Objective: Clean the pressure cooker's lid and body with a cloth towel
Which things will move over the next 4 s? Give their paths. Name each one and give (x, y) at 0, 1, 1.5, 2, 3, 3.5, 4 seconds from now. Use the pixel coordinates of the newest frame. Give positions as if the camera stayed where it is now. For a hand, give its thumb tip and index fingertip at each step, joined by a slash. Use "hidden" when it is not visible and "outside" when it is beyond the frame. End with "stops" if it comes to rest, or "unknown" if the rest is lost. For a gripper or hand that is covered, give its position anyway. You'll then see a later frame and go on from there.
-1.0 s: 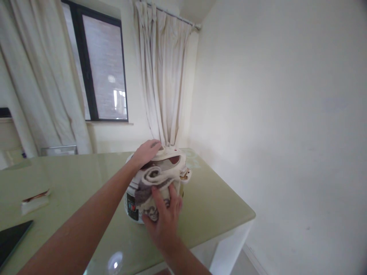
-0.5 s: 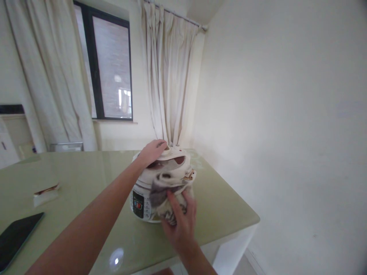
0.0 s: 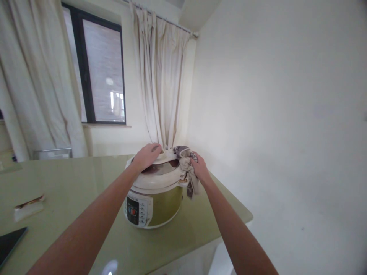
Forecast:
patterned grey and cream cloth towel: (170, 188) (178, 170) (181, 187) (180, 187) (181, 183) (181, 181) hidden

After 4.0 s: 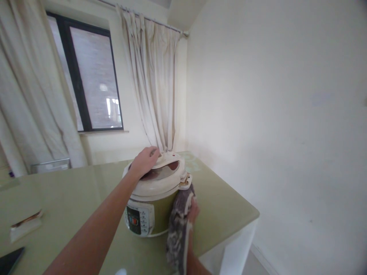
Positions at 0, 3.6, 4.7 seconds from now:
patterned grey and cream cloth towel: hidden (189, 172) (186, 162)
left hand: (157, 152)/(159, 154) (164, 155)/(160, 152) (165, 155)/(161, 152)

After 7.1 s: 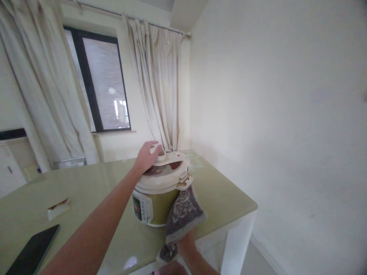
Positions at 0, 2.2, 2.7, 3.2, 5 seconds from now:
round white pressure cooker lid: (162, 170) (149, 177) stops
right hand: (178, 214)/(182, 199) (139, 158)/(140, 152) (139, 157)/(140, 156) (138, 157)/(140, 157) (143, 151)/(139, 151)

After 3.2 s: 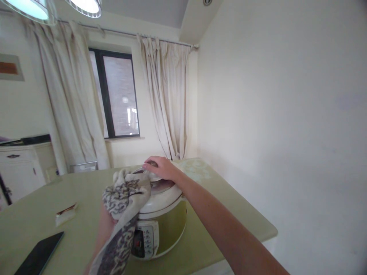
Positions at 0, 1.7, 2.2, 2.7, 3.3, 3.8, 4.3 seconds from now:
patterned grey and cream cloth towel: hidden hidden (114, 208) (124, 216) (140, 197) (158, 192) (168, 165)
round white pressure cooker lid: (155, 191) (152, 191) (151, 190) (152, 190) (154, 190) (150, 194) (143, 203)
right hand: (141, 167)/(143, 166) (146, 160)/(143, 160) (145, 161)/(143, 162) (145, 160)/(143, 163) (154, 149)/(145, 157) (157, 146)/(151, 154) (173, 159)/(183, 130)

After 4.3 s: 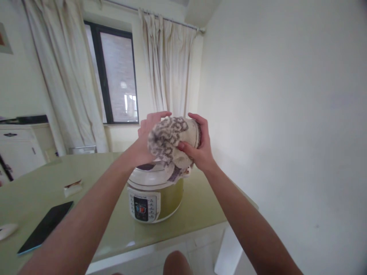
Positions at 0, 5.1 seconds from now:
patterned grey and cream cloth towel: (174, 144) (209, 182)
green and white pressure cooker body: (156, 200) (137, 170)

